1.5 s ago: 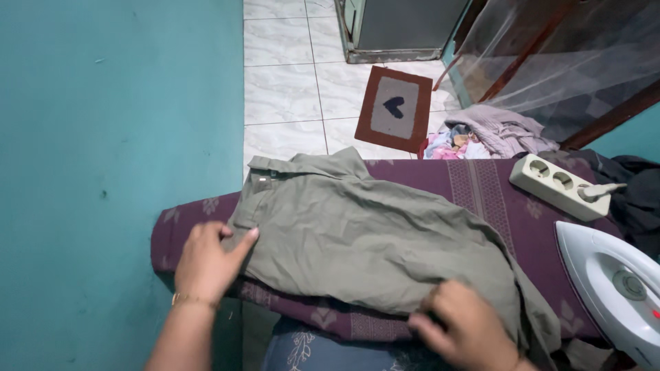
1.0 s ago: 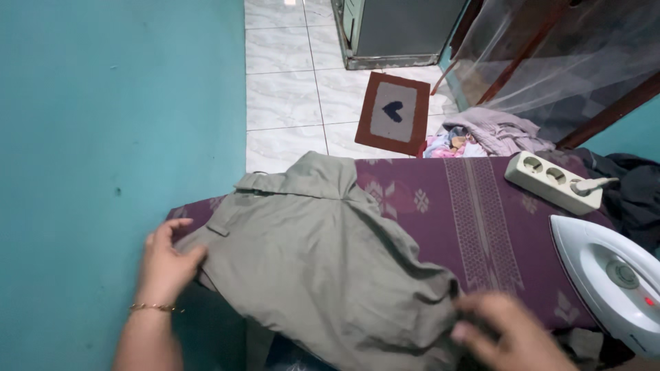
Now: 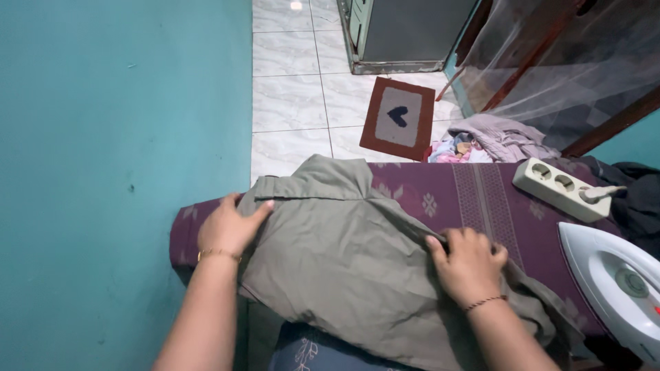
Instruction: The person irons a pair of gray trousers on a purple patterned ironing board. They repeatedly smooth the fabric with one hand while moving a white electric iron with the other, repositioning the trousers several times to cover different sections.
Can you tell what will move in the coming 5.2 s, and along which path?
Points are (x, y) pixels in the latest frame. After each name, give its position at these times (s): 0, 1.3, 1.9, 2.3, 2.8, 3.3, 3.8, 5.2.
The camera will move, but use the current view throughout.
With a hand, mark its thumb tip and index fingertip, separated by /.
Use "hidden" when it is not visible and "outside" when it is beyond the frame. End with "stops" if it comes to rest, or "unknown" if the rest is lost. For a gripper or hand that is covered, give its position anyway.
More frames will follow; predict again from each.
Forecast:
gray trousers: (356, 263) (372, 259) (395, 226) (383, 236) (388, 244) (379, 246) (372, 251) (359, 255)
white electric iron: (619, 286) (609, 290) (593, 263) stops
left hand: (270, 207)/(237, 196) (267, 207)/(252, 206) (317, 220)/(335, 205) (329, 234)/(355, 215) (390, 260)/(405, 229) (323, 252)/(322, 229) (261, 270)/(249, 264) (272, 190)/(265, 180)
right hand: (431, 242)/(447, 233) (612, 268)/(615, 270) (411, 263)/(419, 231) (425, 274)/(423, 247) (425, 267)/(425, 243) (422, 269)/(424, 244) (459, 263)/(469, 241) (424, 229)/(429, 214)

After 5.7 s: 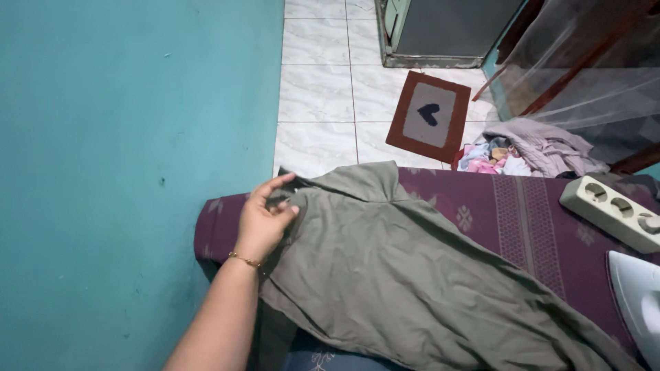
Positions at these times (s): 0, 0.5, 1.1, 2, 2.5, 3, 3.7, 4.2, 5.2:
gray trousers: (392, 268) (391, 267) (355, 271) (344, 274) (367, 267) (360, 281) (382, 279) (383, 281) (369, 310)
white electric iron: (637, 304) (590, 236) (373, 229) (319, 216) (419, 236) (346, 226) (432, 267) (457, 281) (337, 271)
left hand: (295, 208)/(289, 174) (287, 208)/(274, 188) (280, 200)/(272, 173) (277, 196)/(268, 167) (279, 197)/(271, 170) (279, 199)/(273, 175) (278, 200)/(274, 184) (280, 202)/(275, 186) (247, 267)/(236, 274)

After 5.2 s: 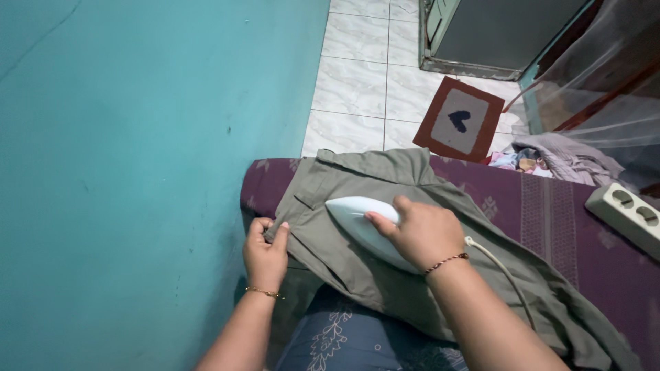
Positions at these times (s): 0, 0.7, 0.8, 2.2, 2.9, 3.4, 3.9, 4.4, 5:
gray trousers: (392, 278) (401, 281) (402, 287) (412, 217) (426, 227) (430, 229) (380, 258) (372, 258) (404, 239)
white electric iron: (376, 229) (363, 235) (355, 240) (376, 264) (313, 238) (314, 237) (392, 214) (338, 198) (383, 290)
left hand: (285, 224)/(274, 230) (282, 219)/(276, 229) (279, 216)/(277, 227) (266, 221)/(264, 222) (233, 246)/(283, 228) (233, 244)/(287, 226) (282, 227)/(284, 229) stops
right hand: (369, 223)/(397, 217) (371, 244)/(376, 216) (357, 237)/(374, 217) (372, 254)/(395, 243) (302, 229)/(333, 218) (303, 231)/(332, 218) (383, 196)/(410, 198) (329, 178)/(356, 177) (381, 296)/(404, 280)

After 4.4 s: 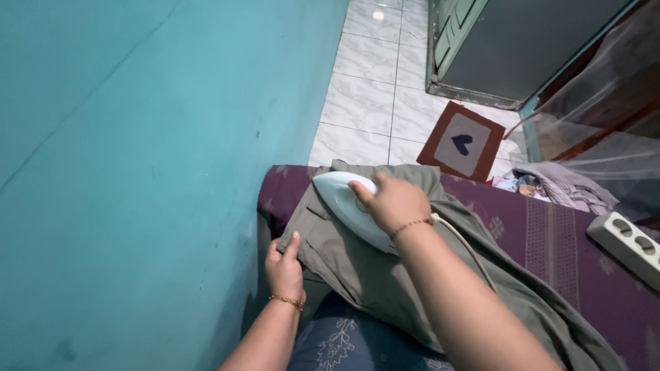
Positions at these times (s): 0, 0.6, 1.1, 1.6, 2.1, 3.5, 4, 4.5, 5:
gray trousers: (382, 270) (415, 253) (430, 276) (439, 280) (469, 235) (392, 244) (428, 236) (441, 261) (438, 264)
white electric iron: (356, 208) (392, 300) (551, 313) (650, 344) (655, 355) stops
left hand: (295, 235)/(297, 239) (295, 237)/(295, 238) (307, 228)/(293, 217) (349, 178)/(325, 153) (394, 104)/(408, 73) (314, 177)/(319, 160) (349, 166)/(352, 157) (323, 171)/(330, 147) (373, 248)/(364, 217)
right hand: (350, 188)/(374, 189) (395, 305)/(417, 291) (569, 307)/(603, 312) outside (568, 276)/(567, 265) (424, 178)/(424, 178) (560, 205)/(558, 196) outside (542, 255)/(537, 258)

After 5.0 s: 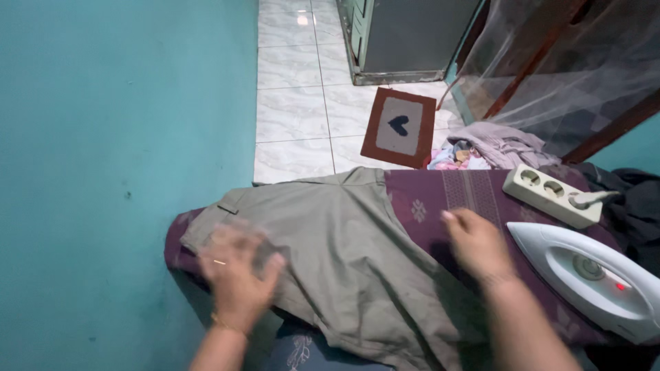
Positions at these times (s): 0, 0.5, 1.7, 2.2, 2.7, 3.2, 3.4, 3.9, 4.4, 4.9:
gray trousers: (351, 258) (334, 239) (374, 277) (357, 268) (350, 264) (346, 271) (347, 270) (327, 244) (345, 234) (347, 242)
white electric iron: (586, 278) (586, 278) (586, 278) (462, 232) (426, 231) (410, 239) (420, 232) (374, 293) (330, 288) (251, 258)
left hand: (283, 263)/(265, 235) (304, 320)/(307, 293) (269, 305)/(254, 308) (288, 301)/(294, 313) (296, 298)/(292, 316) (297, 302)/(295, 317) (296, 301)/(298, 314) (266, 284)/(259, 275) (203, 223)/(197, 219) (179, 223)/(174, 217)
right hand: (447, 217)/(449, 219) (400, 187)/(411, 196) (618, 272)/outside (481, 222)/(492, 221) (415, 212)/(443, 212) (404, 220)/(429, 215) (408, 209)/(436, 212) (371, 290)/(398, 278) (318, 287)/(345, 272) (226, 248)/(260, 236)

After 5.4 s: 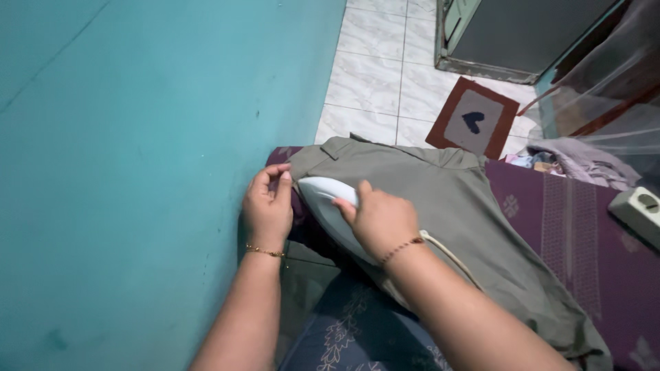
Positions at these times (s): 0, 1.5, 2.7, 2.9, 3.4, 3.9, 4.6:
gray trousers: (438, 227) (451, 233) (437, 244) (405, 239) (447, 256) (507, 196) (501, 246)
white electric iron: (335, 211) (327, 179) (421, 308) (477, 274) (636, 294) outside outside
left hand: (286, 171)/(285, 166) (318, 221)/(316, 229) (330, 221)/(311, 204) (327, 220)/(317, 200) (339, 170)/(352, 176) (439, 41)/(468, 41) (452, 273)/(461, 243)
right hand: (336, 203)/(366, 200) (322, 162)/(347, 155) (420, 313)/(441, 297) (480, 265)/(503, 265) (650, 261)/outside (634, 271)/(614, 277) (565, 354)/(569, 353)

